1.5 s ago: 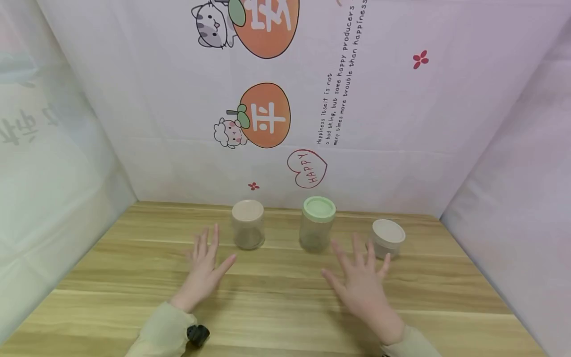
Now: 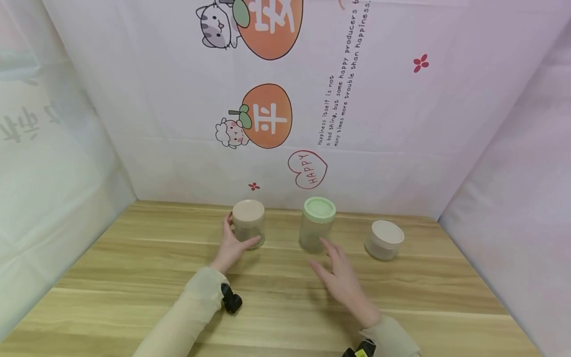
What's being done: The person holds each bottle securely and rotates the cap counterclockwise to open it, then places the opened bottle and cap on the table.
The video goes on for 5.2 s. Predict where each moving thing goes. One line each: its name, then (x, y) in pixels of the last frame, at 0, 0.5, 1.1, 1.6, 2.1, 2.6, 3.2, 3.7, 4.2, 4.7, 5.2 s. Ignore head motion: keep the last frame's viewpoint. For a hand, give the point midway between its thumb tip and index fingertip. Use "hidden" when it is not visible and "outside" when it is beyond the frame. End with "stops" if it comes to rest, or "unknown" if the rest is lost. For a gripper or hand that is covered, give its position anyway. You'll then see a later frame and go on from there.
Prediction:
clear plastic jar: (249, 231) (250, 231) (250, 231) (251, 235) (253, 241) (262, 249) (272, 259) (277, 267) (276, 270) (271, 273) (270, 274)
beige screw lid: (248, 210) (249, 210) (250, 211) (250, 216) (256, 225) (270, 240) (281, 252) (289, 262) (290, 266) (289, 270) (289, 272)
left hand: (250, 224) (251, 223) (254, 222) (255, 225) (259, 234) (269, 247) (280, 260) (289, 267) (287, 269) (282, 273) (281, 274)
right hand: (322, 249) (313, 246) (301, 243) (297, 241) (298, 234) (303, 230) (294, 247) (289, 255) (289, 261) (287, 269) (285, 271)

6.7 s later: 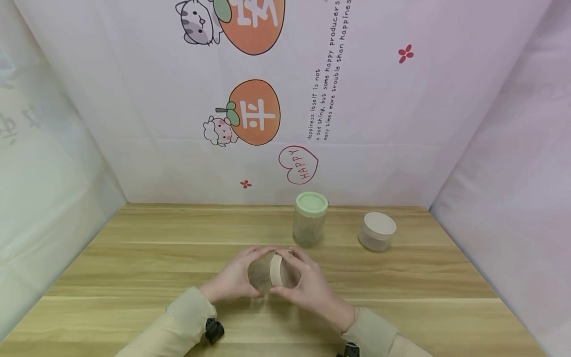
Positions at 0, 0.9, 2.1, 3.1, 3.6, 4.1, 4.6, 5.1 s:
right hand: (280, 270) (278, 272) (282, 289) (288, 261) (285, 263) (284, 270) (284, 276) (285, 282)

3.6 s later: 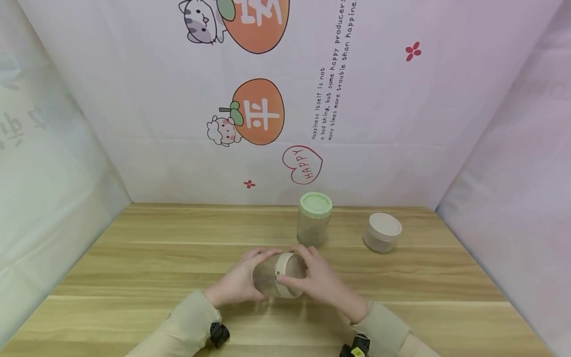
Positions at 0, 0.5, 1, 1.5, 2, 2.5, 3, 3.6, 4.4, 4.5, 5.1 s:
right hand: (289, 264) (288, 271) (288, 278) (289, 284) (290, 290) (291, 290) (293, 266) (292, 269) (291, 275) (291, 276) (291, 283)

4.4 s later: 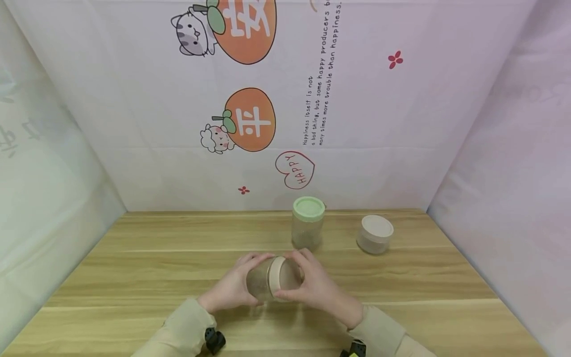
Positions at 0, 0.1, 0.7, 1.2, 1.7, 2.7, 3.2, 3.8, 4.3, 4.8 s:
right hand: (285, 276) (284, 277) (284, 284) (285, 287) (286, 289) (289, 265) (288, 266) (283, 270) (284, 277) (283, 279)

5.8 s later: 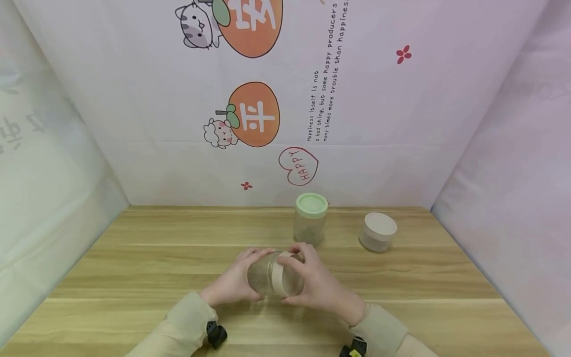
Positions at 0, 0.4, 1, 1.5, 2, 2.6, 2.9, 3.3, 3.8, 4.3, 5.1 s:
clear plastic jar: (263, 274) (263, 272) (263, 271) (263, 270) (250, 261) (218, 250) (207, 247) (199, 245) (196, 245) (191, 245) (190, 246)
beige screw lid: (285, 275) (285, 273) (289, 271) (296, 270) (296, 268) (278, 277) (264, 282) (256, 284) (251, 281) (239, 281) (234, 282)
left hand: (274, 275) (274, 273) (272, 272) (268, 269) (255, 262) (224, 252) (213, 250) (205, 247) (201, 246) (196, 246) (195, 246)
right hand: (285, 282) (285, 282) (289, 275) (293, 269) (295, 270) (278, 281) (266, 283) (255, 284) (255, 285) (241, 285) (231, 286)

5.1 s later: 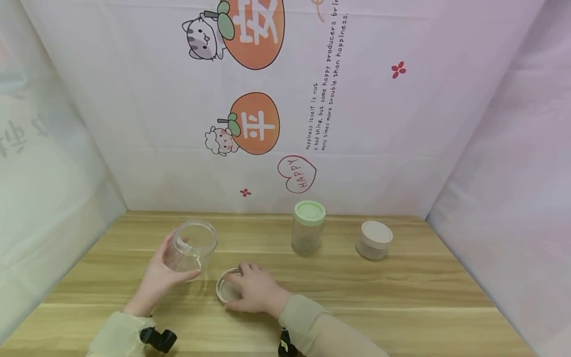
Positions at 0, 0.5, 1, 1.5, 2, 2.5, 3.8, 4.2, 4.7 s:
clear plastic jar: (190, 250) (192, 249) (205, 243) (221, 231) (227, 233) (228, 230) (234, 231) stops
left hand: (195, 251) (197, 249) (209, 242) (224, 228) (230, 228) (229, 226) (236, 229) (231, 223) (225, 222)
right hand: (229, 291) (234, 283) (266, 270) (290, 267) (296, 267) (299, 267) (320, 261) (326, 256) (330, 245)

